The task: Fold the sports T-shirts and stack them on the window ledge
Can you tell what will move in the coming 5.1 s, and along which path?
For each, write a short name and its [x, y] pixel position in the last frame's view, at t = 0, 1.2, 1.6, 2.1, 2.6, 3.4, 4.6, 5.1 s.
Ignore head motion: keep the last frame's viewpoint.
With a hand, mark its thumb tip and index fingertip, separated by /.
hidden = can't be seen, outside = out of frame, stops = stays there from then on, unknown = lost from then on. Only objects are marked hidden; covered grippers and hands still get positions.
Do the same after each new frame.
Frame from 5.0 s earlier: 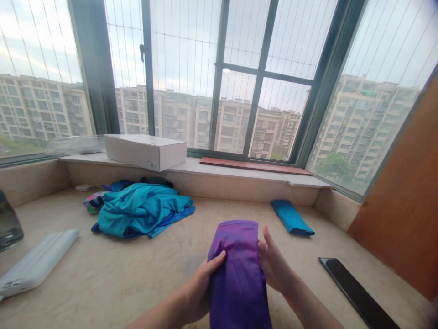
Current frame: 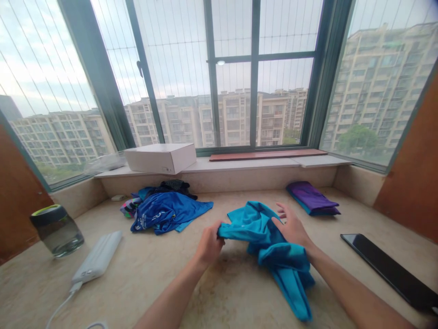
turquoise T-shirt with white print: [267, 240] [259, 233] [254, 250] [235, 246] [218, 249] [181, 256] [208, 282] [202, 274]
left hand: [223, 240]/[229, 236] [232, 226]/[245, 235] [238, 236]/[239, 226] [216, 214]/[217, 212] unknown
right hand: [271, 216]/[272, 206] [269, 223]/[259, 209] [260, 228]/[256, 218] [253, 267]/[240, 258] [245, 230]/[241, 211] [238, 226]/[234, 223] [249, 230]/[247, 221] [272, 252]/[269, 251]

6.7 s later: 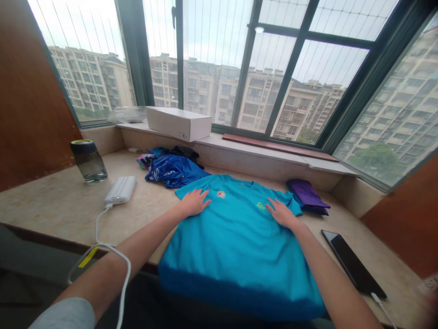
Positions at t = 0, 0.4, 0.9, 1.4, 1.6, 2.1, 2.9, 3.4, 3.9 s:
turquoise T-shirt with white print: [238, 242] [238, 240] [237, 237] [233, 239] [233, 239] [233, 237] [224, 239] stops
left hand: [210, 200]/[209, 191] [201, 185]/[201, 181] [186, 182]/[182, 173] [181, 179]/[168, 171] [180, 178]/[172, 177] [185, 174]/[183, 174] [186, 172]/[186, 179] [201, 183]/[197, 185] [210, 168]/[211, 177]
right hand: [265, 207]/[267, 201] [290, 206]/[292, 203] [283, 200]/[283, 192] [265, 213]/[265, 204] [263, 213]/[262, 204] [274, 182]/[270, 188] [249, 185]/[250, 177] [239, 197]/[241, 191] unknown

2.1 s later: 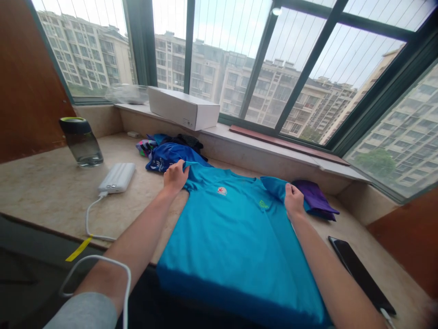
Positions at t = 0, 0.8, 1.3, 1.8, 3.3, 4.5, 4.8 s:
turquoise T-shirt with white print: [236, 238] [226, 238] [226, 237] [228, 236] [230, 227] [233, 241] [234, 241]
left hand: [188, 166]/[186, 166] [190, 164]/[189, 171] [205, 177]/[200, 179] [216, 161]/[216, 172] [215, 171]/[214, 168] [200, 195]/[200, 202] [205, 198]/[208, 196]
right hand: [285, 183]/[278, 188] [256, 183]/[257, 174] [244, 195]/[246, 189] unknown

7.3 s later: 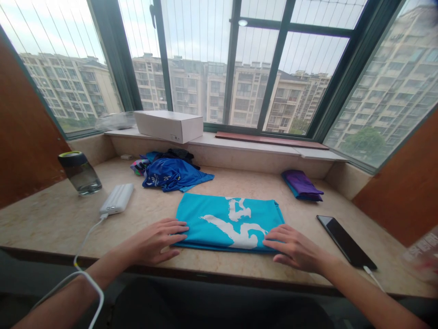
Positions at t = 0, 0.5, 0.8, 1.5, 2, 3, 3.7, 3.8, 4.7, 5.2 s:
turquoise T-shirt with white print: [230, 222] [231, 224] [232, 231] [244, 229] [245, 215] [239, 197] [238, 200] [238, 200] [242, 199] [243, 205]
left hand: [177, 251]/[190, 240] [208, 273]/[216, 238] [200, 284]/[217, 263] [213, 243]/[227, 231] [229, 196]/[230, 185] [229, 200]/[227, 194] [235, 209]/[236, 213] [237, 214]/[238, 216] [230, 195]/[225, 197] [226, 195]/[229, 188]
right hand: [275, 260]/[264, 246] [241, 249]/[232, 233] [248, 292]/[239, 280] [285, 258]/[276, 252] [258, 196]/[259, 191] [240, 216]/[234, 208] [251, 219]/[243, 214] [250, 216]/[243, 216] [260, 203]/[259, 205] [260, 198]/[259, 192]

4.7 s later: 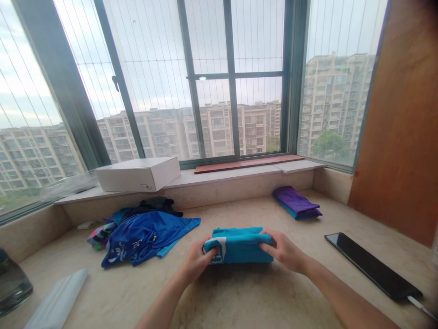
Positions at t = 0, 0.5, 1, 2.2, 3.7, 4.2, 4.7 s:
turquoise T-shirt with white print: [238, 247] [240, 254] [239, 247] [262, 207] stops
royal blue T-shirt: [145, 237] [145, 237] [145, 237] [145, 237] [251, 255] [249, 264] [242, 251]
left hand: [221, 247]/[218, 251] [218, 247]/[220, 235] [221, 245]/[225, 235] [170, 243]/[171, 230] [219, 238]/[221, 232] [230, 256]/[233, 246] [184, 232]/[184, 222]
right hand: [261, 247]/[260, 249] [259, 237]/[257, 228] [251, 258]/[247, 239] [270, 220]/[266, 212] [261, 220]/[260, 214] [244, 256]/[241, 258] [277, 214]/[276, 211]

